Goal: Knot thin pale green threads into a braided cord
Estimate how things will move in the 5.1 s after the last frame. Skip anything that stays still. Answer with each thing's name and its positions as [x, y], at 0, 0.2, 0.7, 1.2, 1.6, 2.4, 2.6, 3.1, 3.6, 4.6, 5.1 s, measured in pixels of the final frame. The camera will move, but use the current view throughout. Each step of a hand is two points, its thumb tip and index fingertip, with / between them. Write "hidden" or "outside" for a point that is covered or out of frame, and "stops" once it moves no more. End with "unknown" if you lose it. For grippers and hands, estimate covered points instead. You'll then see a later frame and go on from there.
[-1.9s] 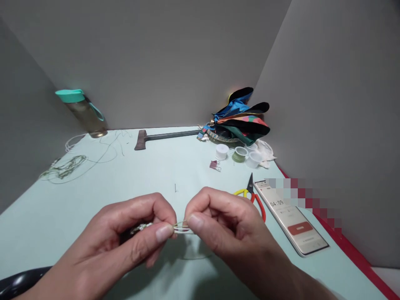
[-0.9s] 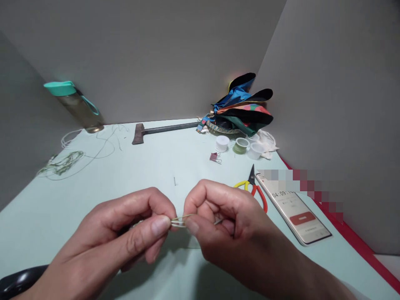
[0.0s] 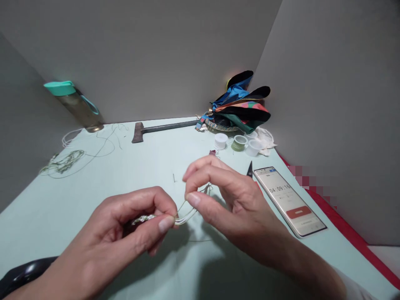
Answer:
braided cord with loose pale green threads: [176, 221] [174, 238] [147, 259] [156, 244] [161, 238] [159, 237] [159, 237] [159, 242] [158, 242] [163, 241] [166, 234]
left hand: [180, 211]/[169, 241] [182, 230]/[161, 263] [143, 250]/[137, 284] [160, 238]/[160, 262] [163, 229]/[155, 259] [168, 228]/[150, 262] [167, 228]/[148, 262] [162, 231]/[150, 265] [155, 239]/[155, 252] [151, 226]/[156, 243] [169, 234]/[172, 251]
right hand: [191, 196]/[194, 209] [187, 187]/[190, 200] [178, 206]/[175, 218] [150, 252]/[173, 268] [168, 236]/[168, 244] [168, 237]/[165, 247] [167, 236]/[163, 244] [173, 241]/[167, 252] [179, 238]/[174, 251] [178, 245]/[179, 259] [177, 235]/[174, 249]

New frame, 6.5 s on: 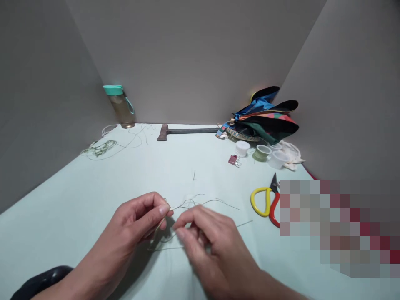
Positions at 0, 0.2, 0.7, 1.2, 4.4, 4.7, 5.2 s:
braided cord with loose pale green threads: [171, 209] [173, 212] [173, 215] [175, 226] [176, 236] [172, 232] [173, 231]
left hand: [176, 203]/[163, 225] [175, 204]/[166, 228] [178, 208]/[167, 228] [181, 222]/[157, 239] [163, 234]/[169, 250] [177, 227]/[167, 247] [175, 224]/[164, 244]
right hand: [182, 228]/[175, 235] [149, 289]/[158, 241] [172, 239]/[176, 271] [195, 231]/[184, 238] [186, 212]/[185, 212] [203, 194]/[198, 192] [172, 238]/[175, 242]

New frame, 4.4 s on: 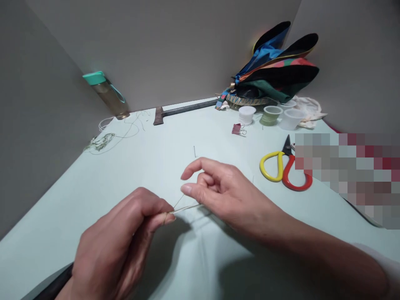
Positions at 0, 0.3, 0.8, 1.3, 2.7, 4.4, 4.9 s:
braided cord with loose pale green threads: [174, 211] [171, 208] [172, 206] [173, 204] [177, 216] [172, 190] [180, 182]
left hand: [162, 210]/[168, 224] [173, 202]/[167, 221] [172, 200]/[166, 219] [174, 200]/[166, 216] [178, 207]/[169, 228] [168, 191]/[166, 204] unknown
right hand: [182, 187]/[183, 187] [201, 167]/[196, 166] [170, 213]/[177, 216] [178, 207]/[175, 215] [188, 207]/[187, 215] [189, 204]/[197, 212] unknown

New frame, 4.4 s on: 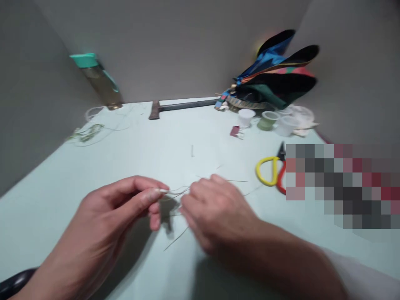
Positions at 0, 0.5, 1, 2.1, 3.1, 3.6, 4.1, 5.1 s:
braided cord with loose pale green threads: [165, 192] [173, 183] [182, 175] [172, 179] [132, 204] [143, 206] stops

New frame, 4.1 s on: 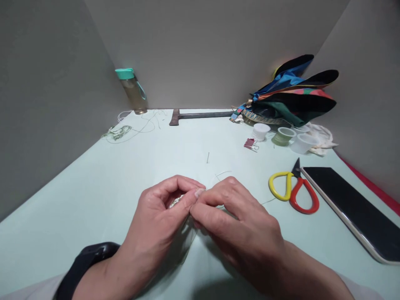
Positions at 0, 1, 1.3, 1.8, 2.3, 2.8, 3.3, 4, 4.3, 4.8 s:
braided cord with loose pale green threads: [179, 200] [178, 197] [181, 199] [199, 195] [201, 192] [202, 193] [203, 192] [205, 191] stops
left hand: [204, 186]/[205, 201] [200, 186]/[203, 201] [192, 192]/[201, 205] [192, 196]/[205, 201] [194, 192]/[206, 198] [193, 192]/[204, 201] [196, 196]/[207, 203] [198, 196]/[206, 202] [195, 193]/[204, 200] [213, 191]/[212, 196]
right hand: [204, 213]/[188, 222] [210, 209]/[189, 217] [202, 204]/[199, 210] [200, 203]/[204, 202] [202, 195]/[206, 199] [204, 192]/[206, 197] [214, 196]/[210, 199] [207, 198]/[218, 194] [204, 201]/[216, 192] [203, 207]/[221, 193]

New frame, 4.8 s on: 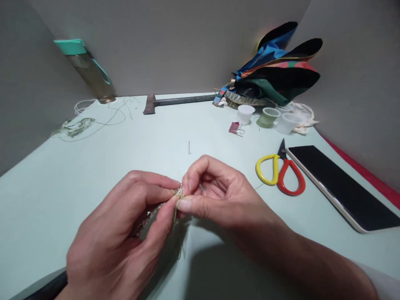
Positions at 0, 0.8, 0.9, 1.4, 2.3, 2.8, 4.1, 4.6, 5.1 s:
braided cord with loose pale green threads: [179, 193] [179, 192] [178, 192] [179, 194] [175, 189] [168, 179] [135, 194] [147, 198] [155, 234]
left hand: [189, 190]/[189, 197] [190, 189]/[187, 194] [199, 186]/[192, 191] [172, 198]/[179, 206] [168, 190]/[176, 199] [172, 174]/[172, 194] [143, 180]/[122, 222] [154, 181]/[139, 226] [164, 210]/[155, 248]
right hand: [170, 220]/[198, 193] [169, 217]/[194, 192] [170, 215]/[190, 192] [184, 195]/[177, 196] [171, 203]/[187, 197] [205, 165]/[223, 172] [184, 282]/[174, 266] unknown

